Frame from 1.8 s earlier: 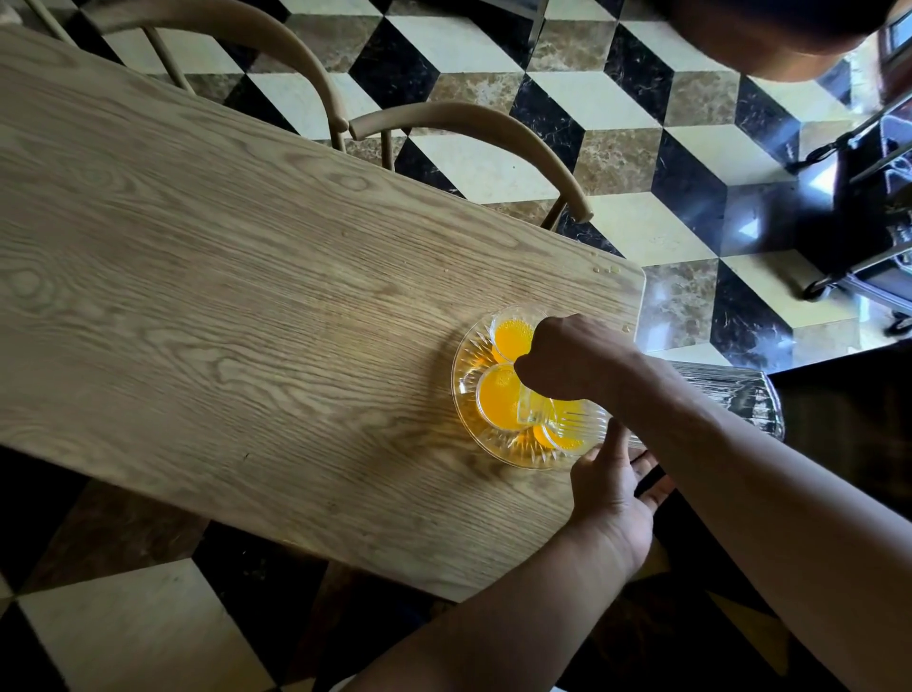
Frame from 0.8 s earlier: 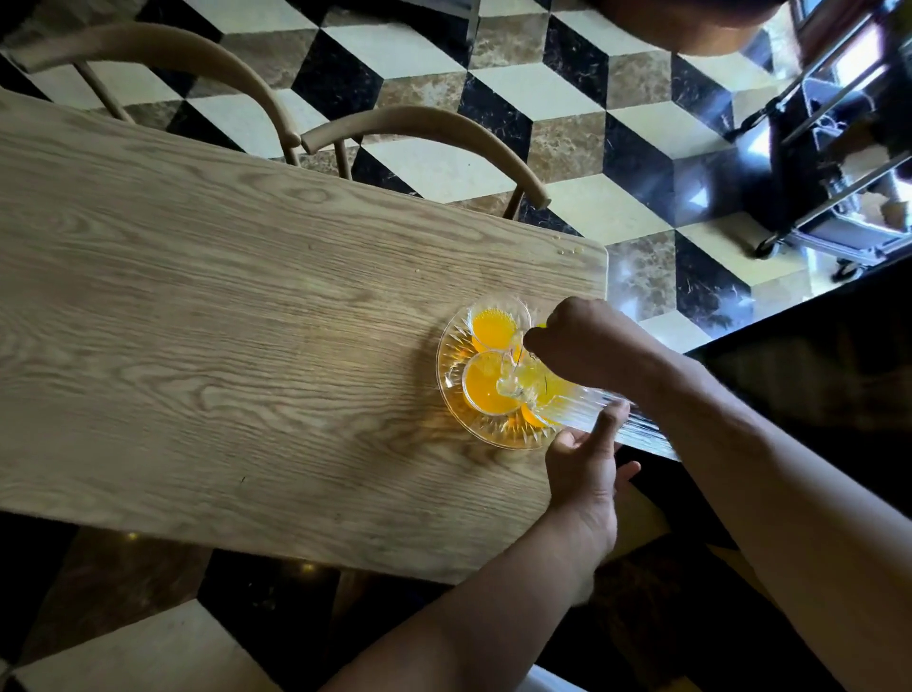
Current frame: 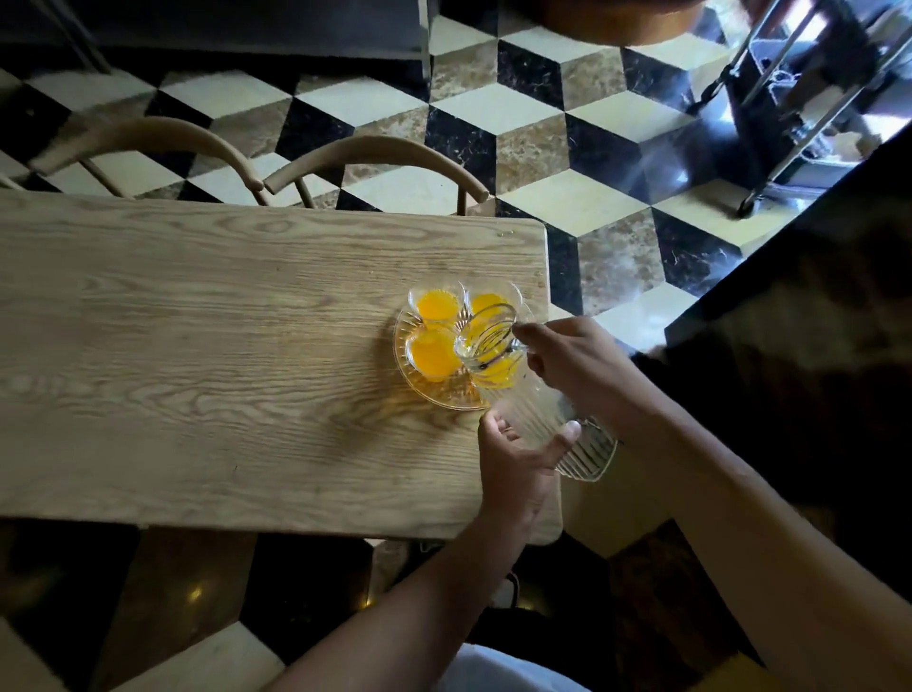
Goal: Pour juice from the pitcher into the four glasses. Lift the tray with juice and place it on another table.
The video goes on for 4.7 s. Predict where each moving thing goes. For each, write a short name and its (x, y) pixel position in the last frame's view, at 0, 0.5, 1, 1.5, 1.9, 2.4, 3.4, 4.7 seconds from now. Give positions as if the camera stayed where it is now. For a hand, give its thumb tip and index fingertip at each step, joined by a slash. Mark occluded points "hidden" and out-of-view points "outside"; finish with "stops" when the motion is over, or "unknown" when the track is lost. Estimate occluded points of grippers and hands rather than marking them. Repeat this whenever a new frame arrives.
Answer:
clear ribbed glass pitcher: (542, 402) (426, 450) (312, 362) (329, 284) (336, 285) (331, 277) (319, 286) (319, 286)
left hand: (577, 428)/(513, 414) (467, 482)/(423, 453) (327, 405)/(314, 371) (328, 329)/(329, 281) (326, 333)/(331, 282) (323, 326)/(331, 276) (311, 382)/(300, 362) (397, 342)/(391, 342)
right hand: (510, 323)/(527, 375) (405, 404)/(411, 446) (279, 328)/(274, 349) (305, 304)/(296, 307) (308, 310)/(300, 310) (305, 310)/(300, 306) (525, 349)/(527, 319) (531, 344)/(535, 352)

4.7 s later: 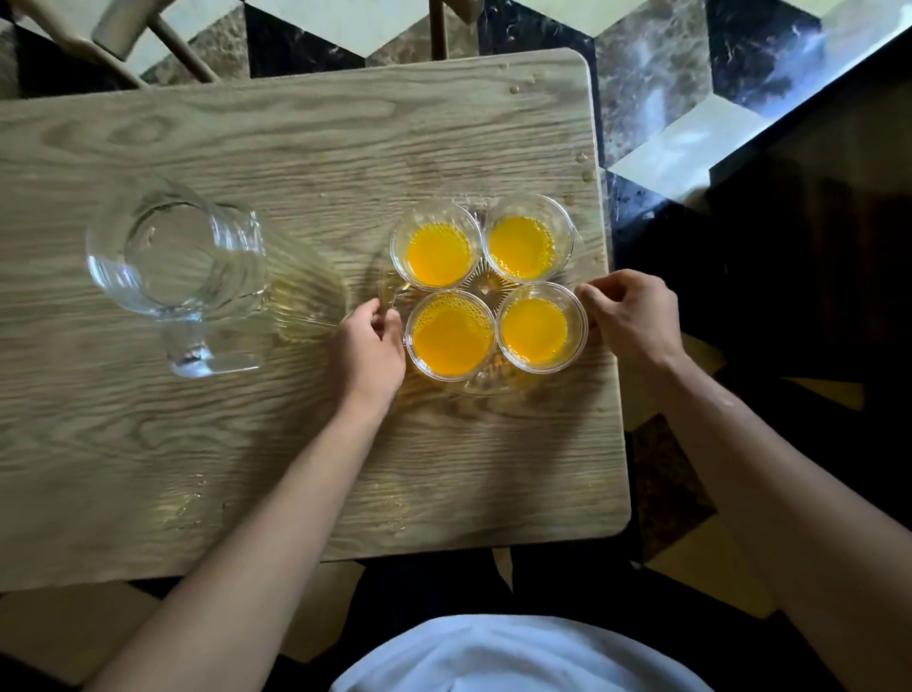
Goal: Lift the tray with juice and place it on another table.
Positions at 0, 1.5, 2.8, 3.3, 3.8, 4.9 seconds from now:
round glass tray with four juice glasses: (486, 295) (491, 302) (433, 453) (346, 580) outside outside
left hand: (387, 308)/(377, 301) (380, 331)/(391, 321) (363, 546)/(370, 552) (300, 678)/(290, 689) outside outside
right hand: (579, 283)/(584, 291) (586, 289)/(591, 298) (508, 382)/(518, 386) (399, 485)/(409, 491) (285, 614)/(293, 617) outside

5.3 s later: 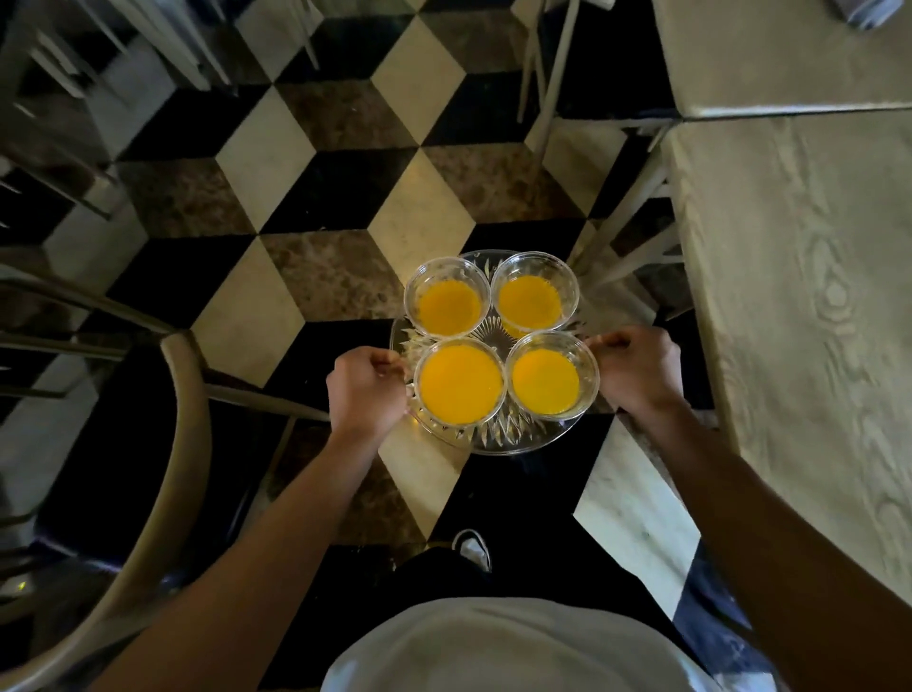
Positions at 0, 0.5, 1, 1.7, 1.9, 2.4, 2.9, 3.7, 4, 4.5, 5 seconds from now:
round glass tray with four juice glasses: (494, 351) (488, 238) (468, 173) (418, 45) (409, 23) outside outside outside outside outside outside
left hand: (400, 368)/(407, 363) (398, 265)/(399, 265) (383, 197)/(389, 193) (342, 72)/(346, 69) (333, 50)/(339, 43) outside outside outside outside outside outside
right hand: (582, 335)/(584, 345) (571, 216)/(568, 223) (545, 149)/(545, 157) (489, 35)/(488, 39) (478, 14)/(478, 15) outside outside outside outside outside outside

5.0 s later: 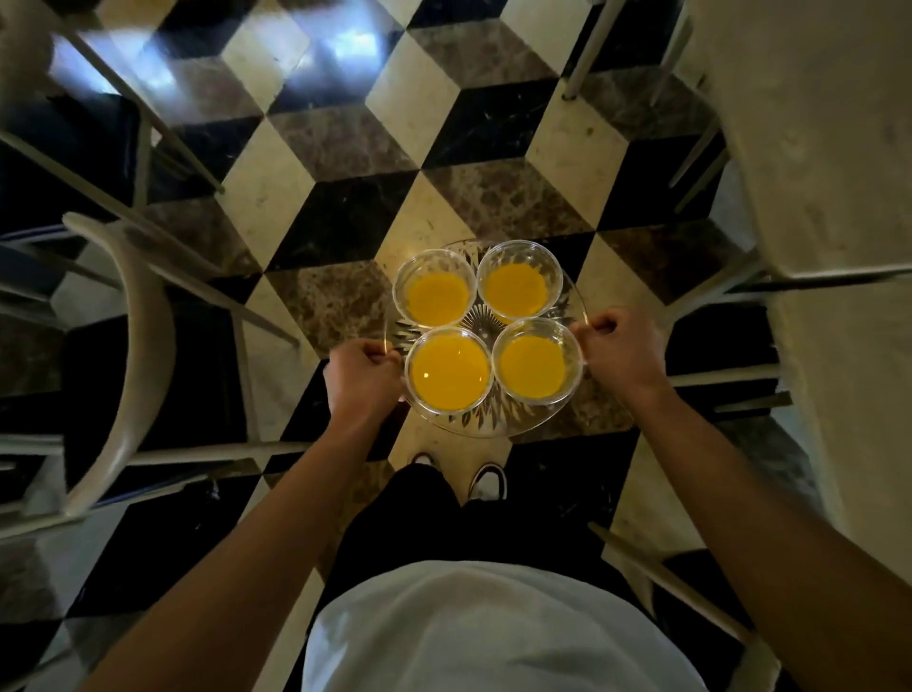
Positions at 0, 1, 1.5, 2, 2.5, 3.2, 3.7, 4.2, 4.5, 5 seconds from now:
round glass tray with four juice glasses: (486, 337) (563, 99) (624, 11) outside outside outside outside outside outside outside
left hand: (398, 353)/(402, 355) (482, 90)/(488, 93) (546, 8)/(548, 16) outside outside outside outside outside outside outside
right hand: (575, 320)/(577, 331) (642, 103)/(644, 109) (699, 24)/(698, 28) outside outside outside/(836, 2) (852, 15)/(844, 18) (851, 19)/(840, 25) stops

